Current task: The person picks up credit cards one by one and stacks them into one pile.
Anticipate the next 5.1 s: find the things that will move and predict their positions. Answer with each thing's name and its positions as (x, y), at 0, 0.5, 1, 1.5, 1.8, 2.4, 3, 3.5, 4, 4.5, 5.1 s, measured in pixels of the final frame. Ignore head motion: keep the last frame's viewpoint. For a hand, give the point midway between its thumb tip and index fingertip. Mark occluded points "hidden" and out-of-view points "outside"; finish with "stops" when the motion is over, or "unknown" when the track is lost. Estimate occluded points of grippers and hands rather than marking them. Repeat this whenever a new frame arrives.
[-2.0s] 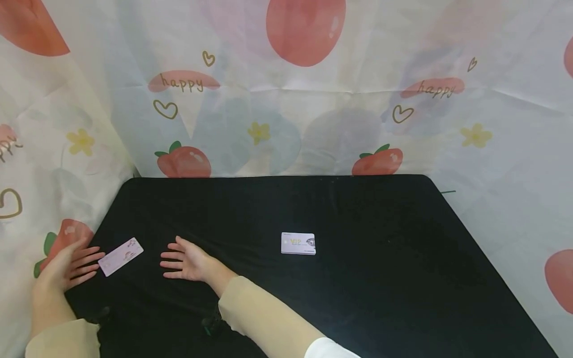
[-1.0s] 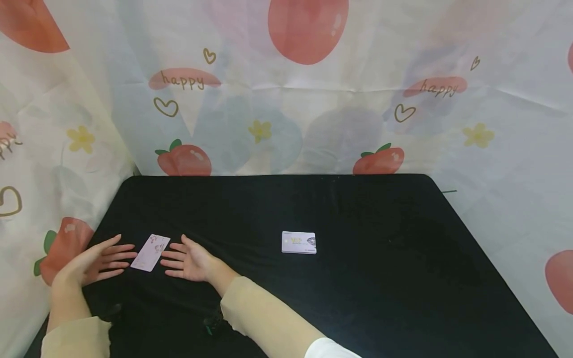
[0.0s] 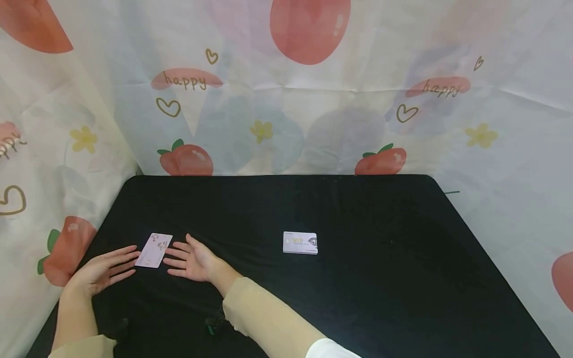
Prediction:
pink patterned credit card: (154, 251) (155, 251) (157, 249) (158, 248) (160, 247) (166, 252) (179, 256) (186, 256) (192, 248) (200, 236) (212, 232)
left hand: (145, 249) (152, 253) (159, 252) (156, 250) (158, 251) (163, 253) (176, 256) (185, 255) (189, 247) (196, 241) (208, 240)

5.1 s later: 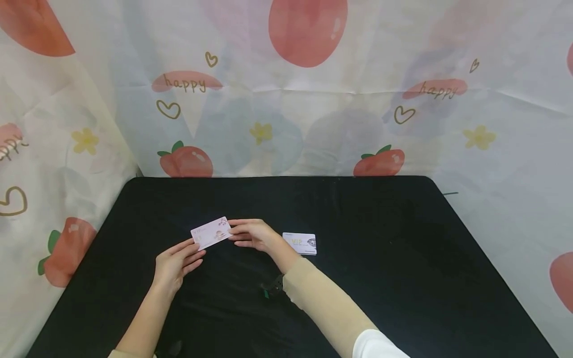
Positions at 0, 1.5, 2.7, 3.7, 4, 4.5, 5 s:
pink patterned credit card: (211, 233) (272, 229) (300, 240) stops
left hand: (207, 240) (267, 231) (295, 239) (295, 241) stops
right hand: (239, 226) (299, 229) (325, 243) stops

